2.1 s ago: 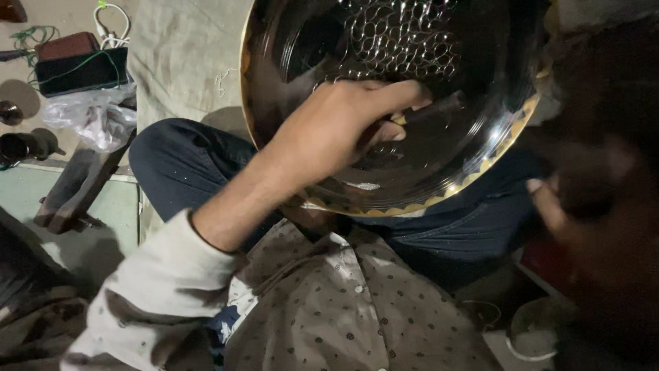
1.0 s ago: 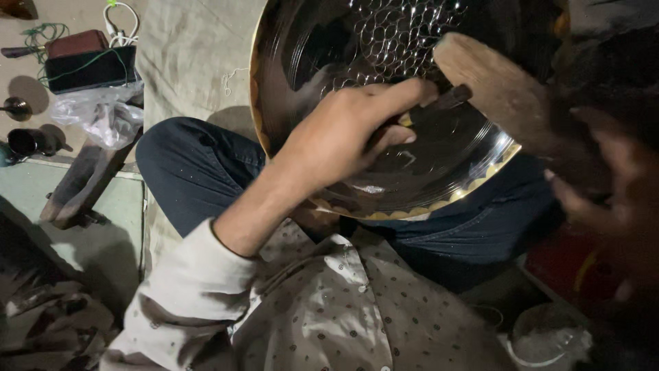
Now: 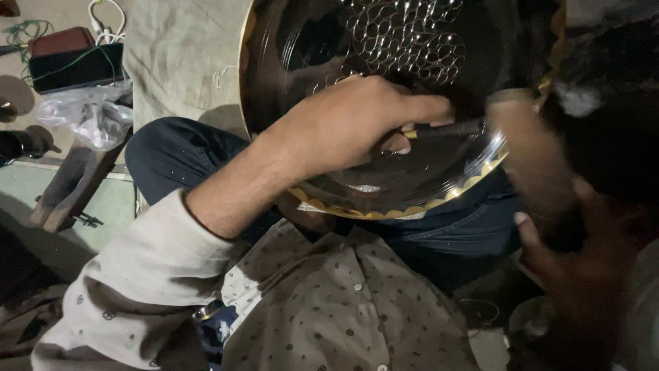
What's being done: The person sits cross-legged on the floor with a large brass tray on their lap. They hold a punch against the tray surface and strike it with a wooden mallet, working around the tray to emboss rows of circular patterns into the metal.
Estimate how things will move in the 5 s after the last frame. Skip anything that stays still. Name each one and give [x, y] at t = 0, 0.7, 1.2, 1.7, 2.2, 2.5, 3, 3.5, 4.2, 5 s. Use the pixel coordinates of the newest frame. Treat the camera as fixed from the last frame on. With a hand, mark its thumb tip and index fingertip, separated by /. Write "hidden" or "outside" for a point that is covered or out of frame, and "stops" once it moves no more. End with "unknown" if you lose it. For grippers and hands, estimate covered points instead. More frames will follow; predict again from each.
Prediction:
metal punch with yellow band: [438, 131] [407, 108] [409, 107] [409, 87] [429, 89] [395, 87] [431, 100] [438, 142] [420, 86] [368, 101]
wooden mallet stick: [537, 170] [521, 160] [613, 114] [524, 132] [549, 66] [561, 40] [619, 79] [580, 178] [618, 94] outside
left hand: [413, 137]/[452, 114] [407, 139]/[413, 90] [401, 135]/[411, 94] [412, 117]/[415, 67] [417, 118]/[436, 69] [404, 114]/[398, 66] [414, 127]/[434, 86] [419, 132]/[456, 119] [413, 116]/[430, 64] [388, 109]/[366, 83]
right hand: [523, 221]/[562, 196] [495, 218]/[543, 183] [542, 178]/[576, 145] [516, 191]/[550, 142] [545, 150]/[552, 126] [559, 121]/[574, 91] [552, 164]/[575, 128] [507, 214]/[560, 188] [538, 151]/[562, 141] [561, 125]/[582, 103]

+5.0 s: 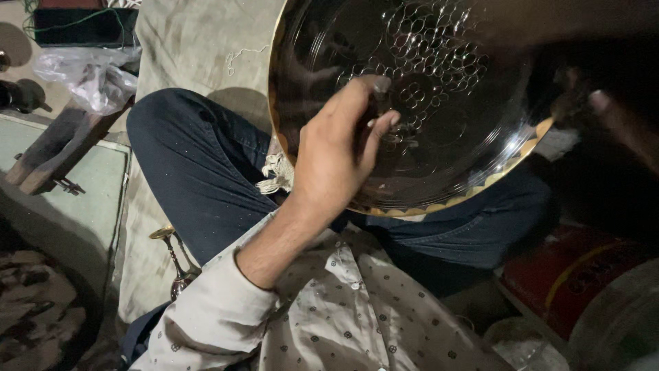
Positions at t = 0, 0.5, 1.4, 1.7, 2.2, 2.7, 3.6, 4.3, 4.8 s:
metal punch with yellow band: [377, 105] [370, 108] [424, 118] [435, 137] [443, 152] [411, 96] [371, 107] [356, 117] [398, 116]
wooden mallet stick: [577, 36] [492, 65] [608, 129] [561, 200] [499, 220] [600, 131] [583, 36] [480, 76] [536, 87]
left hand: [394, 116]/[378, 87] [392, 122]/[375, 94] [406, 134]/[438, 98] [410, 139]/[448, 120] [415, 140]/[451, 137] [406, 124]/[415, 71] [386, 117]/[370, 84] [383, 127]/[358, 96] [396, 138]/[409, 97]
right hand: [548, 157]/[569, 140] [542, 171]/[565, 150] [540, 196]/[567, 167] [510, 226]/[548, 196] [466, 251]/[496, 239] [518, 193]/[557, 157] [544, 97]/[546, 77] [549, 102]/[551, 76] [551, 150]/[558, 123]

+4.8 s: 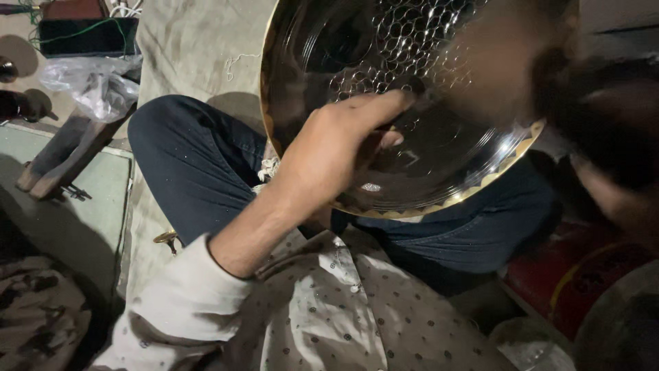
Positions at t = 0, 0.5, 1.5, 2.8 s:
metal punch with yellow band: [397, 116] [426, 153] [438, 155] [416, 164]
wooden mallet stick: [541, 82] [584, 211] [488, 243] [462, 219]
left hand: [396, 138]/[408, 97] [404, 157]/[438, 139] [406, 168]/[459, 142] [392, 160]/[435, 146]
right hand: [557, 147]/[565, 119] [492, 237]/[529, 214] [424, 271]/[455, 265] [441, 256]/[484, 234]

